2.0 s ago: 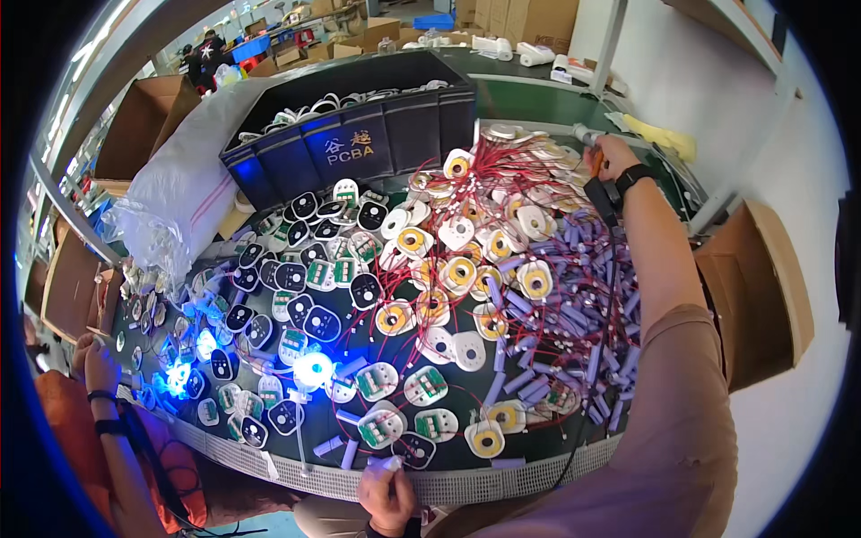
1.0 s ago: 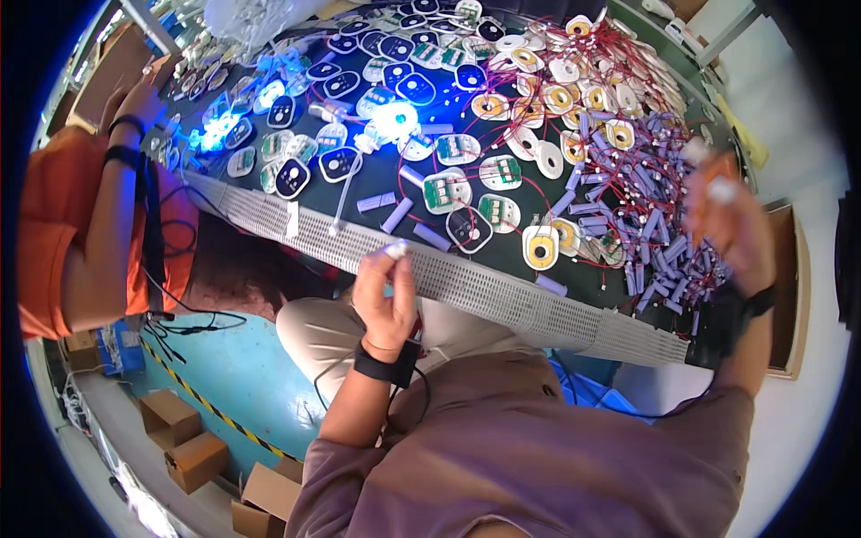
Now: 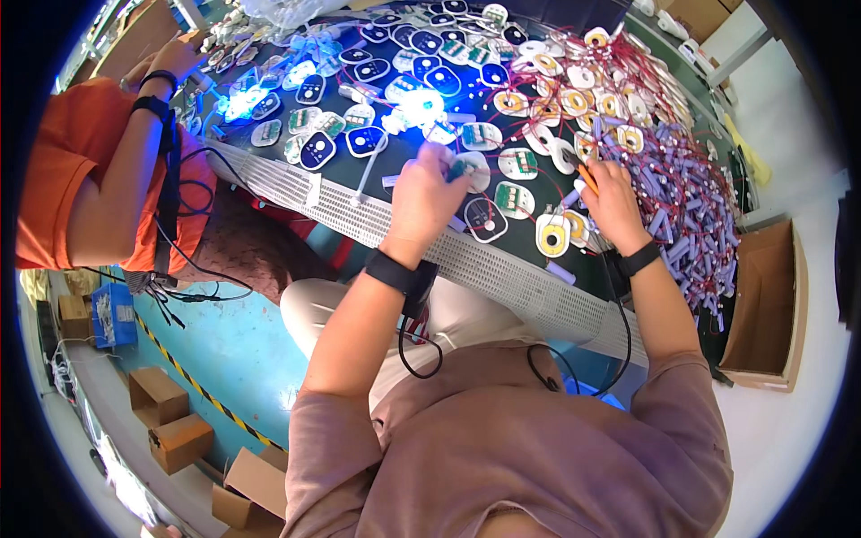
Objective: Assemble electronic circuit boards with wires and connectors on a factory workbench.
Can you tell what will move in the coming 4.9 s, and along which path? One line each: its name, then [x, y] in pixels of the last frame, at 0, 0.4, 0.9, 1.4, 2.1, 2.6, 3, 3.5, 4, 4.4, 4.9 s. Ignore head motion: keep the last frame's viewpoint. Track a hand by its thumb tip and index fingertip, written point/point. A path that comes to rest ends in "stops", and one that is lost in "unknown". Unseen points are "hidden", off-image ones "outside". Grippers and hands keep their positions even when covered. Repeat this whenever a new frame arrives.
orange-handled cutters: [584, 174] [589, 180] [588, 183] [590, 184] [601, 193] stops
white plate with green circuit board and wired lamp: [468, 172] [472, 130] [468, 146] [471, 135] [432, 92] [494, 113] [468, 121] [462, 163] [462, 173] [471, 173] [407, 173]
white oval lamp plate with red wire: hidden hidden hidden hidden hidden [635, 102] [549, 141] [639, 90] [636, 101] [573, 131] [586, 144]
left hand: [470, 180]/[448, 163] [455, 128]/[453, 126] [451, 138]/[440, 124] [439, 126]/[445, 120] [400, 88]/[405, 85] [484, 115]/[470, 101] [461, 123]/[443, 104] [438, 160]/[443, 148] [435, 167]/[445, 157] [455, 173]/[461, 160] [394, 172]/[402, 156]
right hand: [589, 188]/[593, 162] [590, 188]/[599, 160] [588, 190]/[596, 164] [597, 198]/[600, 175] [582, 124]/[581, 119] [740, 18]/[726, 7] [631, 69]/[611, 44] outside outside [590, 80]/[581, 77] [662, 7]/outside

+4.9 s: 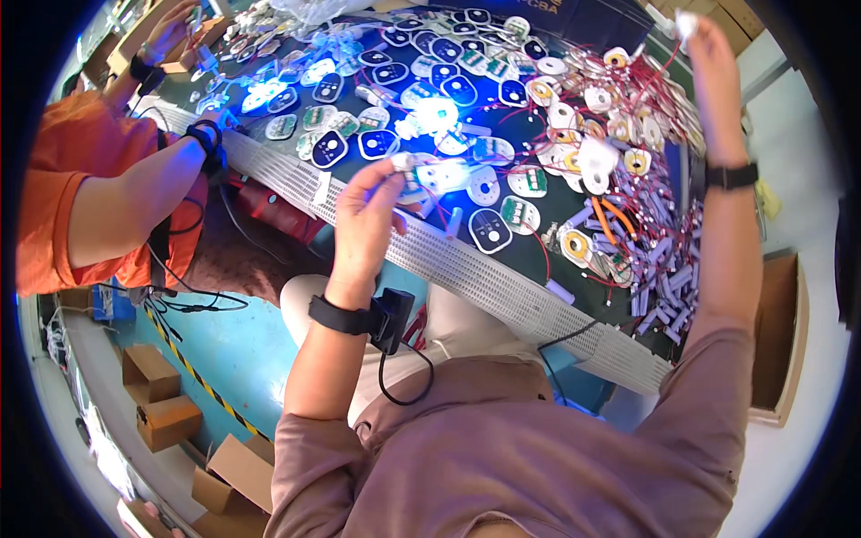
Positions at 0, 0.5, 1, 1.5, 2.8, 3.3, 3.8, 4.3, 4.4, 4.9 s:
white plate with green circuit board and wired lamp: [414, 178] [336, 111] [272, 86] [219, 8] [293, 261] [310, 273] [309, 260] [272, 220] [227, 170] outside
black-faced circuit board with wired pump: hidden hidden hidden hidden hidden [361, 46] [393, 19] [440, 46] [438, 62] hidden
left hand: [401, 175]/[411, 159] [299, 132]/[303, 101] [244, 91]/[244, 73] outside [286, 274]/[279, 247] [302, 287]/[297, 260] [300, 271]/[297, 244] [261, 238]/[255, 207] [222, 188]/[214, 158] outside
right hand: [685, 27]/[677, 17] [653, 62]/[647, 55] [622, 120]/[618, 106] [518, 287]/[512, 279] [377, 12]/[379, 11] [367, 31]/[359, 28] outside outside [431, 16]/[439, 11] [446, 33]/[438, 23]

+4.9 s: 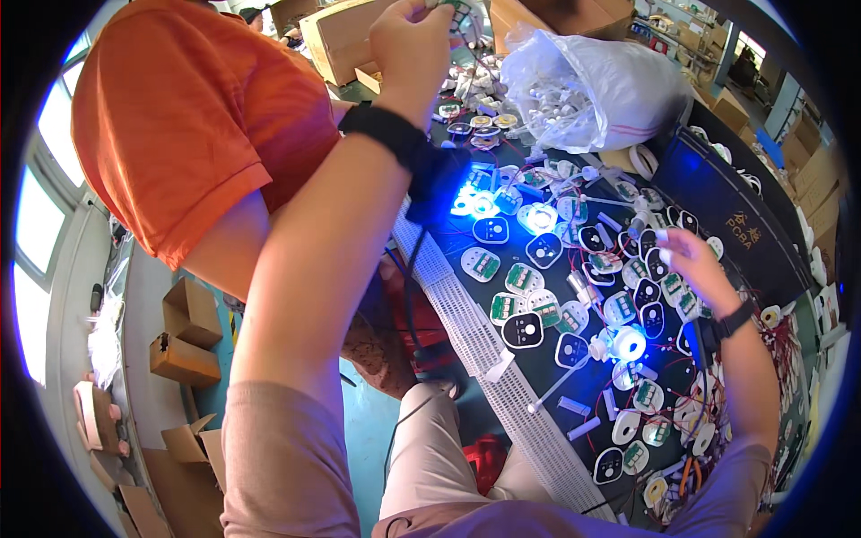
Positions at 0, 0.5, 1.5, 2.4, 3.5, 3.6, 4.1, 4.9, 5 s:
white plate with green circuit board and wired lamp: [460, 16] [451, 92] hidden hidden hidden hidden hidden hidden hidden
black-faced circuit board with wired pump: hidden hidden hidden hidden [583, 213] [608, 198] [819, 221] [724, 456] [735, 447]
white plate with green circuit board: hidden hidden hidden hidden hidden hidden [811, 288] [765, 466] [778, 464]
left hand: [444, 6]/[438, 2] [446, 79]/[442, 74] outside/[501, 434] [596, 252]/[588, 251] [602, 213]/[590, 208] [616, 182]/[607, 176] [835, 226]/[822, 228] [735, 453]/[731, 442] [748, 438]/[742, 430]
right hand: [666, 256]/[661, 235] [703, 322]/[695, 306] outside outside outside outside outside [754, 478]/[765, 459] [775, 474]/[780, 454]

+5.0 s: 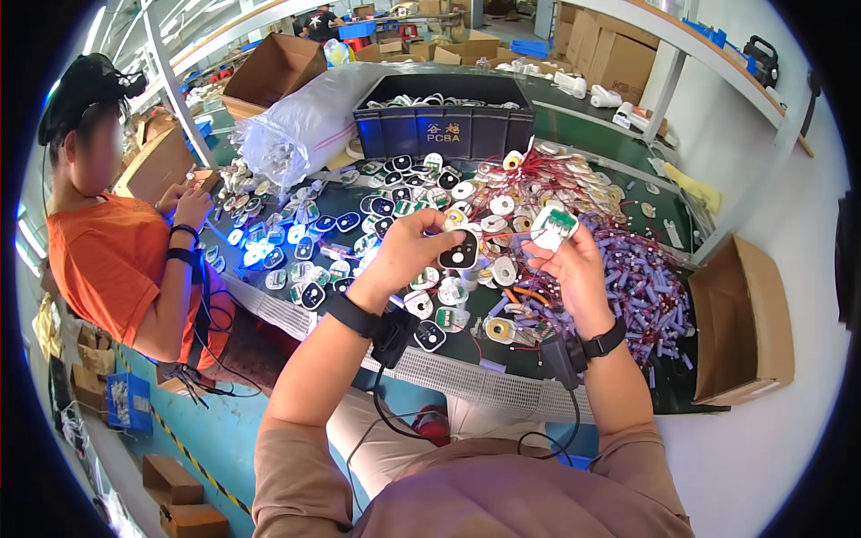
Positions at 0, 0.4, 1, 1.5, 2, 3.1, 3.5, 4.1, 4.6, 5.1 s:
black-faced circuit board with wired pump: [459, 249] [428, 214] [421, 204] [461, 242] [488, 271] [498, 306] [462, 263] [412, 261] [428, 250] [427, 232]
white plate with green circuit board: [554, 227] [576, 215] [533, 206] [491, 206] [489, 190] [504, 236] [537, 190] hidden hidden hidden
left hand: [459, 236]/[455, 236] [422, 195]/[440, 203] [405, 180]/[422, 183] [457, 242]/[464, 223] [473, 255]/[479, 231] [497, 311]/[499, 295] [456, 269]/[451, 234] [409, 246]/[418, 232] [417, 275]/[425, 227] [415, 246]/[423, 232]
right hand: [558, 234]/[549, 221] [572, 224]/[553, 207] [544, 211]/[530, 201] [496, 215]/[485, 198] [493, 198]/[481, 192] [505, 240]/[499, 238] [537, 199]/[529, 193] [443, 282]/[422, 244] [447, 248]/[433, 252] [445, 244]/[424, 253]

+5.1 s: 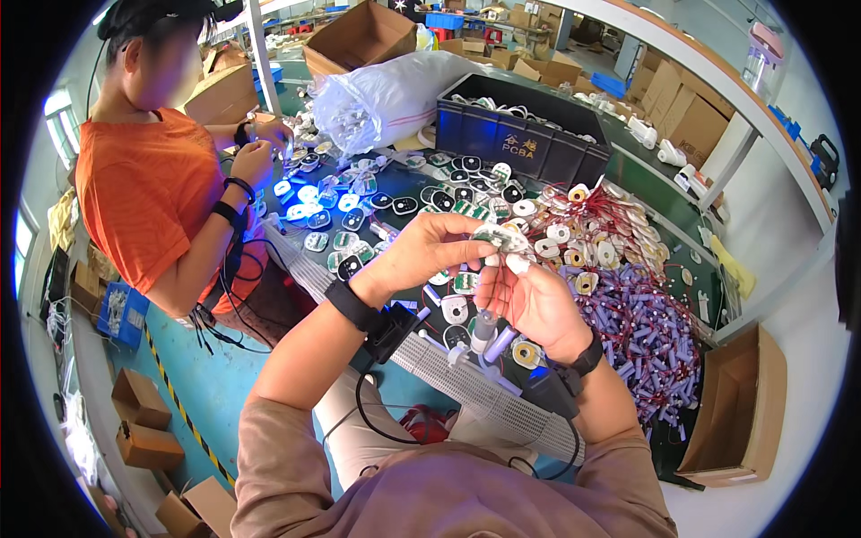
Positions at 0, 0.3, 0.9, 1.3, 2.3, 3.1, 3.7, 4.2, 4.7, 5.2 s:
black-faced circuit board with wired pump: [502, 241] [496, 241] [509, 196] [494, 182] [519, 187] [498, 206] [481, 329] [478, 333] [468, 321] [463, 367]
left hand: [488, 251]/[497, 240] [475, 243]/[487, 243] [503, 199]/[494, 197] [495, 171]/[488, 180] [524, 175]/[512, 180] [503, 195]/[494, 204] [475, 324]/[474, 327] [466, 326]/[468, 331] [458, 321]/[459, 321] [452, 375]/[458, 361]
right hand: [516, 258]/[492, 260] [510, 273]/[486, 267] [508, 260]/[505, 221] [501, 269]/[490, 230] [514, 244]/[505, 227] [549, 292]/[530, 276] [544, 366]/[545, 346] [583, 334]/[583, 321] [571, 272]/[570, 269] [528, 317]/[522, 313]

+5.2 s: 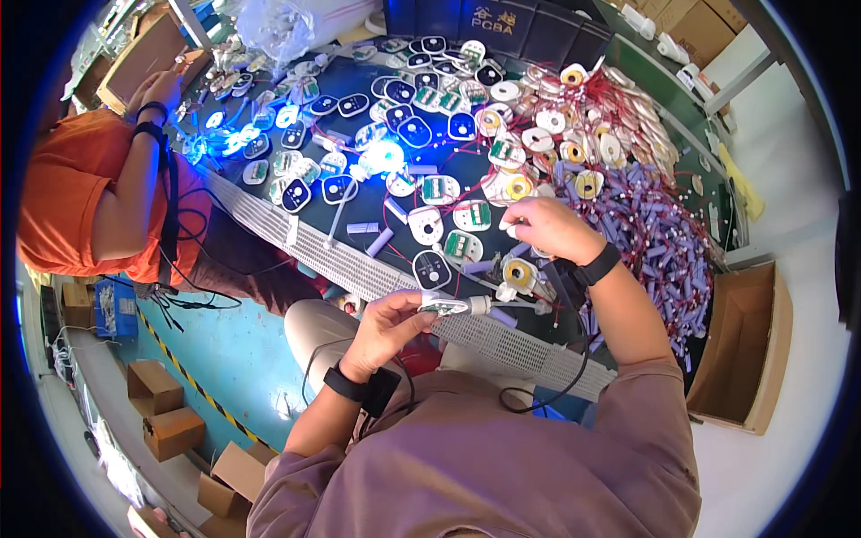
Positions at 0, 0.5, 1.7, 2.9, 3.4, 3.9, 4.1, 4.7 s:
black-faced circuit board with wired pump: [441, 305] [414, 287] [443, 266] [437, 273] [475, 279] [483, 284] [480, 282] [476, 284]
white lamp plate with yellow ring: [519, 274] [519, 274] [714, 177] hidden hidden hidden hidden hidden
left hand: [428, 317]/[434, 297] [398, 292]/[406, 280] [416, 269]/[435, 249] [415, 273]/[431, 258] [455, 279]/[470, 269] [486, 294]/[486, 285] [487, 291]/[485, 285] [464, 277]/[470, 271]
right hand: [518, 231]/[511, 225] [593, 311]/[590, 303] [726, 208]/[710, 168] [558, 311]/[553, 308] [567, 284]/[558, 274] [535, 285]/[525, 275] [528, 289]/[522, 278] [498, 280]/[498, 266]

